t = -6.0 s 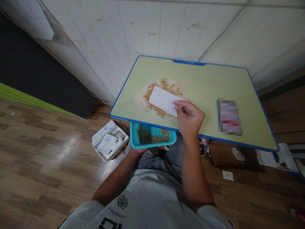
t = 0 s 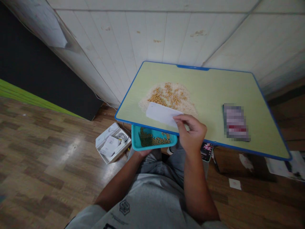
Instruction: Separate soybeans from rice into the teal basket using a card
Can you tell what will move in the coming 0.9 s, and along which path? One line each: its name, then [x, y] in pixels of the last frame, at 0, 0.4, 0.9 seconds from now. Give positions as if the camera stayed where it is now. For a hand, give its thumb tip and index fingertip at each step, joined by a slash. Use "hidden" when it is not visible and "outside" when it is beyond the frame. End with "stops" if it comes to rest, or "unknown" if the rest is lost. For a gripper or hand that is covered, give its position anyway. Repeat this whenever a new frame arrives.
white card: [164, 114] [181, 114] [175, 115]
right hand: [178, 119]/[173, 119] [194, 119]/[190, 119] [188, 120]/[183, 120]

